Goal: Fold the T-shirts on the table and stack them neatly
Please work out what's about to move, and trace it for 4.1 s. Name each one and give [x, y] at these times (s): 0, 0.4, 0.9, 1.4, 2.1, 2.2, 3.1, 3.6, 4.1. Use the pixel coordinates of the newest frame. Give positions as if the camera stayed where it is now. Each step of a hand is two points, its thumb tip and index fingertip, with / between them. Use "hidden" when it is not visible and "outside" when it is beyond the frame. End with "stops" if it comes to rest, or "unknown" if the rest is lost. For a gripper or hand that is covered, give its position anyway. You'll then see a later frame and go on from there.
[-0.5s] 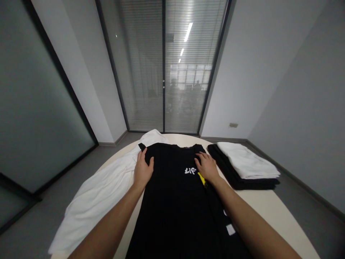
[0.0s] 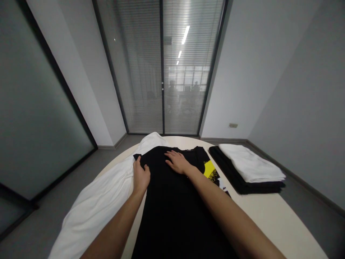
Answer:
black T-shirt with white and yellow print: [178, 196] [178, 194] [179, 195] [180, 199] [179, 200] [180, 200] [185, 205] [188, 204] [199, 208]
left hand: [145, 164]/[141, 155] [155, 167]/[161, 156] [152, 169]/[155, 165] [151, 179]/[156, 172] [150, 173]/[151, 176] [151, 173]/[150, 173] [168, 182]/[164, 175] [168, 196]/[169, 188] [190, 194]/[192, 192]
right hand: [167, 161]/[164, 155] [161, 150]/[160, 151] [167, 154]/[167, 149] [170, 156]/[170, 148] [160, 162]/[162, 154] [159, 164]/[161, 155] [161, 163]/[167, 160] [168, 163]/[169, 164] [178, 163]/[178, 160]

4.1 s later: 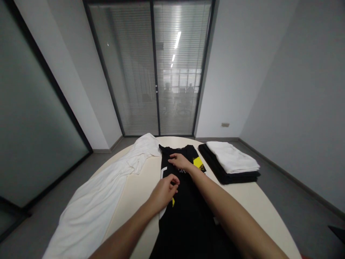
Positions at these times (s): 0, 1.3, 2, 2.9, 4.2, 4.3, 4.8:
black T-shirt with white and yellow print: [186, 199] [189, 202] [191, 209] [196, 205] [192, 203] stops
left hand: [177, 186]/[179, 184] [170, 192]/[177, 190] [175, 206]/[184, 200] [188, 216]/[193, 219] outside outside [187, 226]/[193, 202]
right hand: [169, 161]/[169, 158] outside/[156, 258] [189, 199]/[185, 199] [181, 169]/[183, 172] [182, 171]/[181, 170] [182, 171]/[181, 170] [179, 167]/[179, 166]

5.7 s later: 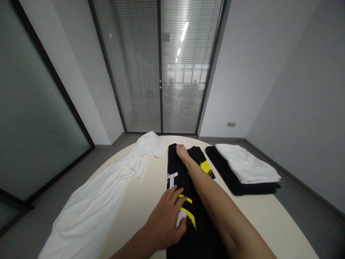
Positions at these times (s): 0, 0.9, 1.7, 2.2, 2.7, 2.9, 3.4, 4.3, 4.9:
black T-shirt with white and yellow print: [192, 198] [193, 198] [201, 211] [204, 215] [203, 217] stops
left hand: [183, 221]/[188, 199] [183, 223]/[189, 199] [186, 227]/[194, 204] [202, 246]/[213, 239] outside outside outside outside outside
right hand: [176, 146]/[175, 148] [177, 145]/[177, 140] [196, 184]/[195, 178] [199, 178]/[191, 174] [199, 178]/[193, 175] [199, 177]/[194, 174] [197, 177]/[193, 175] [192, 182]/[190, 178] [192, 176]/[191, 177]

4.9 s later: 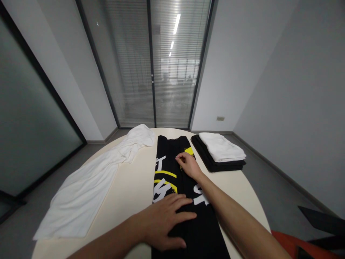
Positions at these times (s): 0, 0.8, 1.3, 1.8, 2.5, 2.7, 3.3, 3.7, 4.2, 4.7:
black T-shirt with white and yellow print: [182, 187] [182, 187] [176, 181] [174, 175] [173, 178] stops
left hand: [187, 254]/[199, 218] [161, 167]/[161, 160] [159, 154]/[160, 149] [161, 149]/[160, 141] [155, 166]/[155, 156] [155, 166]/[157, 158] [156, 169]/[159, 161] [155, 168]/[159, 162] [155, 168]/[159, 162] [157, 167]/[160, 166]
right hand: [176, 159]/[176, 159] [187, 156]/[186, 153] [184, 154]/[185, 149] [181, 148]/[184, 144] [143, 235]/[140, 225] [139, 248]/[135, 243] [182, 248]/[171, 236] outside/[172, 258] outside [174, 249]/[167, 240]

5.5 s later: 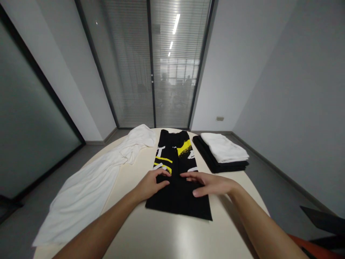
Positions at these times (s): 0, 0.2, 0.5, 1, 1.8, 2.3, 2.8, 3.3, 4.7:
black T-shirt with white and yellow print: [176, 168] [176, 168] [176, 163] [176, 162] [176, 161] [176, 187] [176, 188] [176, 187] [174, 173]
left hand: [168, 182]/[171, 177] [166, 179]/[171, 175] [164, 169]/[166, 160] [160, 165]/[160, 154] [164, 193]/[166, 194] [168, 202]/[171, 198] [158, 194]/[157, 192] [158, 189]/[161, 184] [154, 162]/[155, 156]
right hand: [192, 191]/[180, 177] [190, 188]/[181, 177] [187, 171]/[182, 165] [184, 172]/[180, 165] [193, 195]/[190, 195] [193, 230]/[195, 224] [199, 199]/[199, 195] [192, 189]/[194, 189] [184, 171]/[182, 170]

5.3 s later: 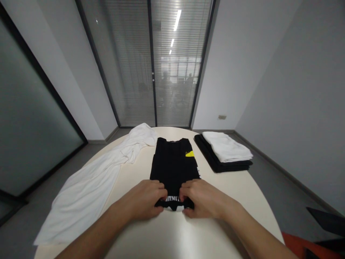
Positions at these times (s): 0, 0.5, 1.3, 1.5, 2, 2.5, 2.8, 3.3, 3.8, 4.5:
black T-shirt with white and yellow print: [175, 171] [173, 197] [174, 200] [174, 200] [174, 200] [174, 198] [175, 192] [174, 188] stops
left hand: [161, 206]/[162, 205] outside [155, 186]/[156, 182] [156, 181]/[156, 180] [154, 181]/[156, 177] [155, 168]/[156, 158] [154, 156]/[154, 147] [153, 157]/[153, 150] [154, 156]/[154, 147] [157, 158]/[159, 154]
right hand: [187, 212]/[183, 204] outside [193, 186]/[194, 183] [195, 187]/[195, 184] [194, 185]/[196, 182] [191, 166]/[189, 161] [193, 153]/[189, 151] [188, 152]/[186, 147] [187, 155]/[189, 146] [186, 158]/[185, 152]

